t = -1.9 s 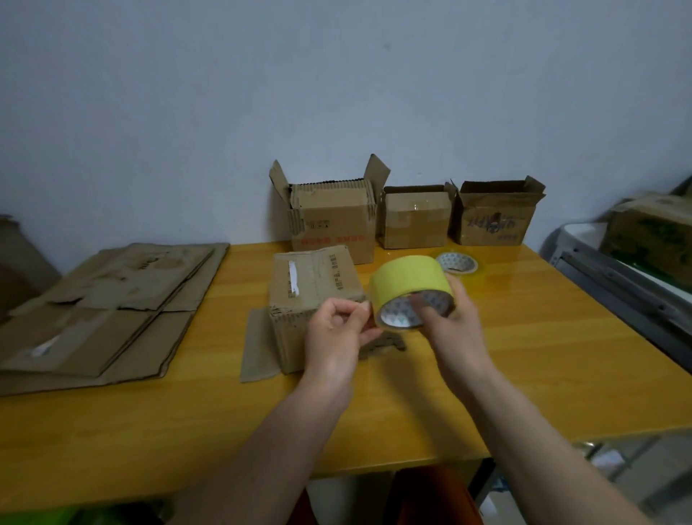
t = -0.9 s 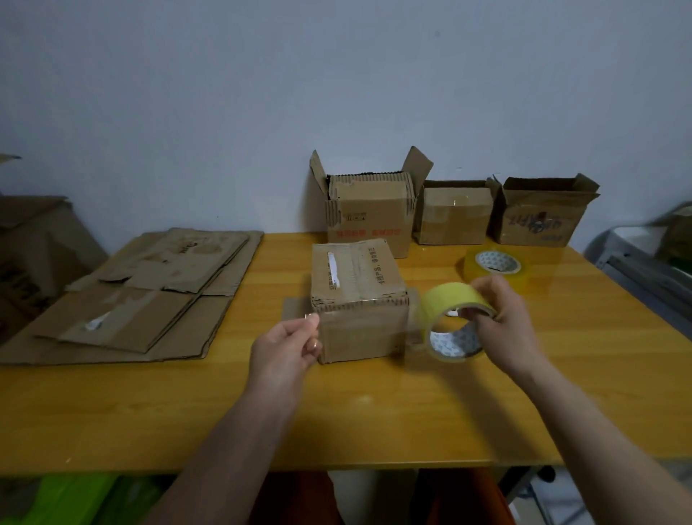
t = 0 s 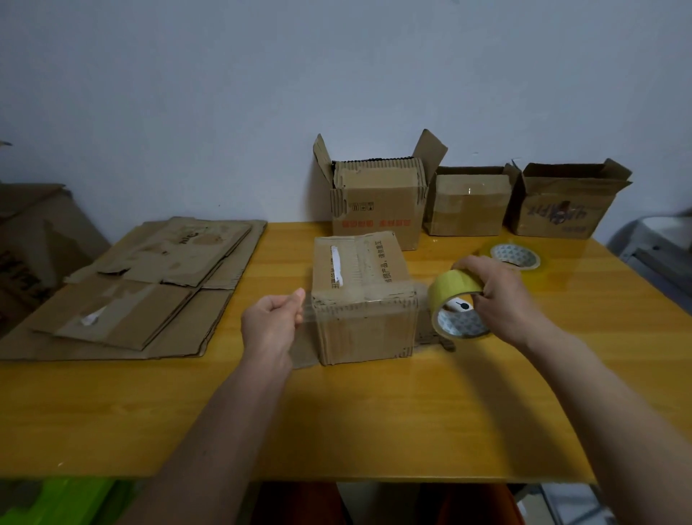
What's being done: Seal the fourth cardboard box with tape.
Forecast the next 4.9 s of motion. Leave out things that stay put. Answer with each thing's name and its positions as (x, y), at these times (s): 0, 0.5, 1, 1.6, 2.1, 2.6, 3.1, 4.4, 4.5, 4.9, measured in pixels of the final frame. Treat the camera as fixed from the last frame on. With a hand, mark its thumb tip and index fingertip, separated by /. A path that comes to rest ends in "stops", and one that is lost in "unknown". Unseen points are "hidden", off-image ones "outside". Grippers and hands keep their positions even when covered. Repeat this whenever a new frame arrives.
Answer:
small cardboard box with white label strip: (363, 297) (363, 297) (333, 291) (368, 290) (398, 288) (379, 282) stops
yellowish packing tape roll: (461, 305) (445, 326) (382, 346) (341, 341) (341, 341) (341, 341) (336, 332) (336, 353) (337, 354) (343, 353)
small white oval cutter: (460, 304) (460, 304) (460, 304) (452, 302) (420, 283) (369, 252) (344, 265) (336, 286) (333, 289) (362, 289)
left hand: (301, 291)/(301, 301) (305, 302)/(305, 304) (312, 261)/(297, 291) (357, 306)/(350, 263) (360, 302)/(383, 263) (362, 297)/(316, 241) (359, 318)/(321, 293) (343, 310)/(341, 310) (342, 310)/(341, 312) (349, 310)/(348, 311)
right hand: (476, 296)/(450, 270) (428, 311)/(418, 285) (368, 330)/(379, 304) (455, 300)/(453, 296) (463, 302)/(464, 293) (365, 241)/(365, 251) (346, 255)/(349, 265) (341, 293)/(333, 287) (340, 294)/(331, 288) (373, 294)/(366, 287)

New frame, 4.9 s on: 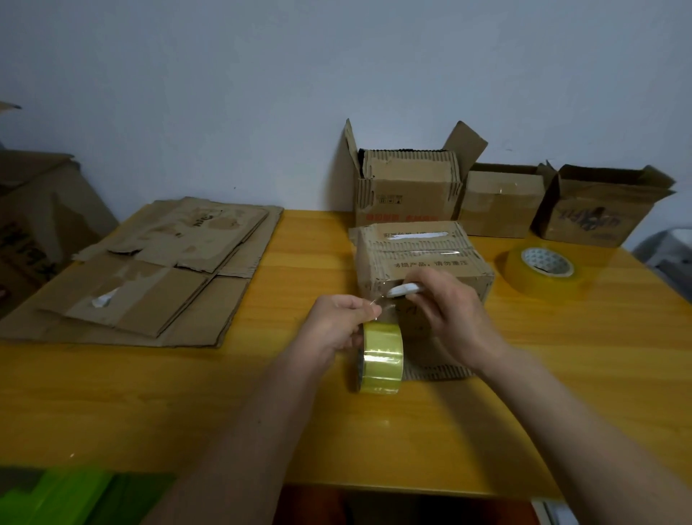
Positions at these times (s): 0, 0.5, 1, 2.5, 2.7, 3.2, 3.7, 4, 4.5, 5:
small cardboard box with white label strip: (423, 285) (423, 285) (423, 285) (423, 285) (423, 285) (423, 285) (408, 284) (396, 293) (410, 301) (399, 297)
yellowish packing tape roll: (379, 357) (384, 360) (390, 368) (398, 369) (404, 366) (544, 354) (585, 364) stops
small white oval cutter: (403, 290) (433, 306) (489, 353) (500, 334) stops
left hand: (382, 309)/(380, 311) (386, 318)/(384, 318) (391, 333)/(389, 326) (391, 331)/(388, 324) (395, 324)/(392, 322) (462, 284)/(450, 252) (419, 265)/(388, 258) (384, 257)/(375, 264) (399, 302)/(400, 272) (395, 362)/(380, 281)
right hand: (411, 295)/(404, 287) (431, 308)/(433, 305) (487, 340)/(497, 329) (395, 328)/(395, 333) (396, 337)/(402, 304) (531, 369)/(529, 332) (473, 339)/(462, 330) (494, 341)/(496, 310) (408, 302)/(399, 269) (393, 323)/(401, 258)

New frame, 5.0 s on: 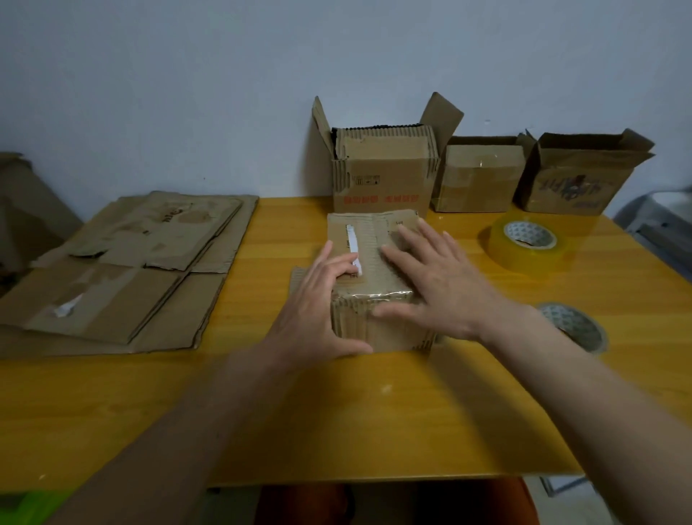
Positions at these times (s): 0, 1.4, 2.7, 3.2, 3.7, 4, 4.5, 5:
small cardboard box with white label strip: (377, 284) (370, 269) (367, 270) (367, 286) (368, 303) (406, 270) stops
yellowish packing tape roll: (571, 332) (571, 332) (571, 332) (571, 332) (571, 332) (571, 332) (559, 335) (532, 339)
left hand: (377, 350)/(358, 268) (322, 252)/(346, 260) (380, 284)/(386, 275) (317, 262)/(292, 220) (460, 319)/(411, 264) (377, 297)/(397, 247) (450, 321)/(456, 314) (507, 354)/(498, 319)
right hand: (373, 311)/(378, 242) (391, 262)/(389, 249) (339, 231)/(349, 201) (376, 224)/(373, 225) (413, 238)/(408, 235) (445, 255)/(458, 262) (547, 332)/(551, 322) (535, 373)/(528, 348)

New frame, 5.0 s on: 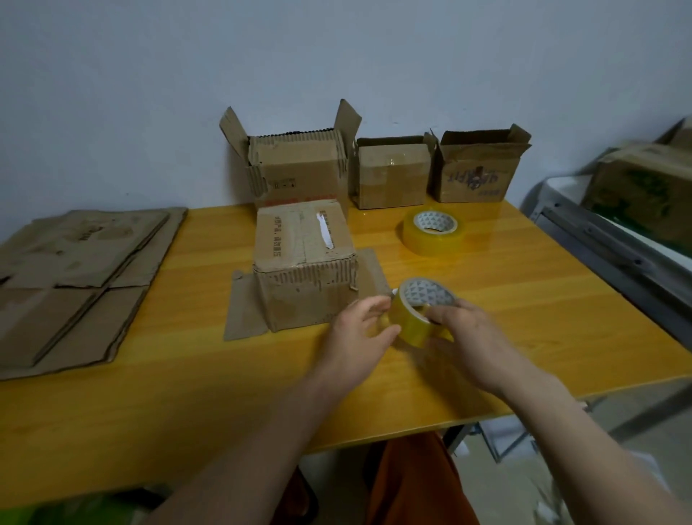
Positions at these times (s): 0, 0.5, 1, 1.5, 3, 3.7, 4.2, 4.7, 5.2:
small cardboard box with white label strip: (306, 264) (306, 264) (306, 264) (306, 264) (295, 262) (325, 267) (343, 268) (343, 256) (343, 256)
yellowish packing tape roll: (422, 311) (388, 291) (385, 288) (398, 280) (355, 323) (298, 330) (298, 330) (285, 323) (271, 354)
small white oval cutter: (394, 293) hidden hidden hidden hidden (413, 309) (405, 285) (282, 249) (279, 250)
left hand: (398, 326)/(391, 297) (335, 303)/(336, 303) (278, 310)/(279, 315) (241, 271)/(239, 284) (219, 257)/(221, 240) (317, 286)/(301, 236) (314, 280)/(308, 227) (287, 320)/(247, 276) (284, 350)/(283, 337)
right hand: (425, 340)/(420, 319) (378, 293)/(392, 245) (399, 301)/(389, 270) (416, 285)/(405, 259) (340, 311)/(346, 285) (424, 311)/(402, 296) (406, 296)/(399, 296) (283, 246)/(288, 251) (283, 250)/(286, 250)

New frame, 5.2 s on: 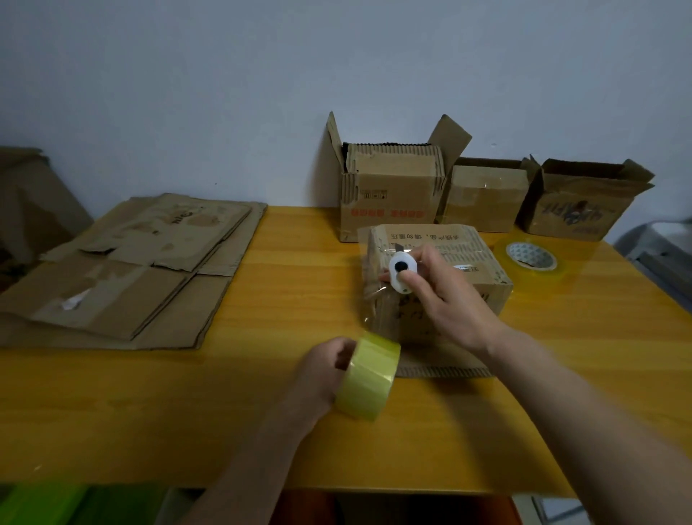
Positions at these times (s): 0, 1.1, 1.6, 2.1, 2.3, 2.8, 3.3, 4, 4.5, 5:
small cardboard box with white label strip: (435, 287) (435, 287) (435, 287) (435, 287) (435, 287) (435, 287) (435, 287) (452, 280) (412, 276) (389, 281)
yellowish packing tape roll: (368, 377) (391, 373) (385, 373) (408, 386) (418, 396) (424, 381) (422, 376) (558, 326) (565, 326) (565, 326)
small white oval cutter: (402, 272) (399, 309) (446, 304) (531, 361) (535, 362) (546, 364) (546, 364) (546, 364) (539, 357) hidden
left hand: (374, 373)/(372, 358) (387, 321)/(387, 323) (384, 318)/(383, 321) (424, 357)/(407, 333) (432, 365)/(420, 343) (434, 361)/(413, 323) (426, 347)/(426, 333) (482, 256)/(458, 243) (431, 260)/(391, 239) (406, 263)/(389, 249)
right hand: (398, 270)/(399, 270) (405, 317)/(399, 302) (446, 310)/(441, 304) (543, 359)/(550, 360) (482, 336)/(487, 333) (425, 325)/(434, 344) (428, 335)/(437, 351) (585, 349)/(570, 314) (547, 373)/(545, 358) (524, 322)/(508, 301)

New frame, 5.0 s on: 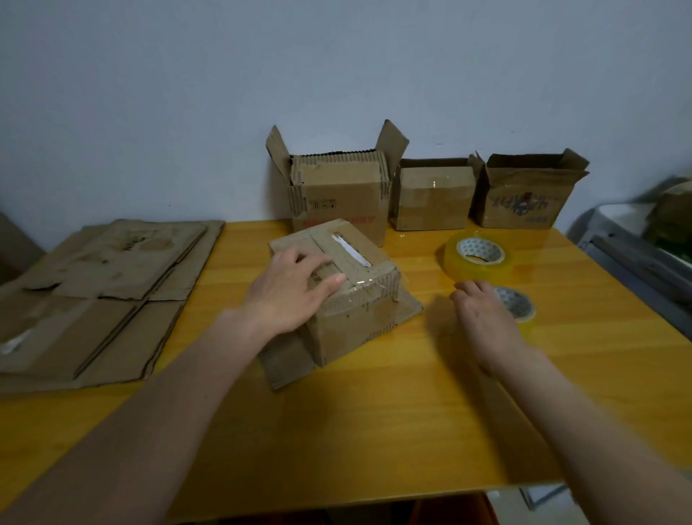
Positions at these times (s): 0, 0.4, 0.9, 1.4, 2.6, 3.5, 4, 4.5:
small cardboard box with white label strip: (337, 290) (337, 291) (334, 287) (333, 287) (328, 284) (324, 307) (319, 300) (326, 300)
left hand: (343, 273)/(331, 259) (326, 278)/(335, 257) (344, 310)/(335, 272) (349, 354)/(311, 265) (306, 298)/(310, 275) (297, 287)/(291, 306) (281, 281)/(266, 254) (327, 284)/(285, 249)
right hand: (471, 318)/(456, 298) (370, 223)/(348, 243) (352, 274)/(353, 251) (325, 314)/(333, 251) (320, 305)/(340, 245) (354, 339)/(343, 300) (359, 336)/(338, 288) (343, 288)/(326, 278)

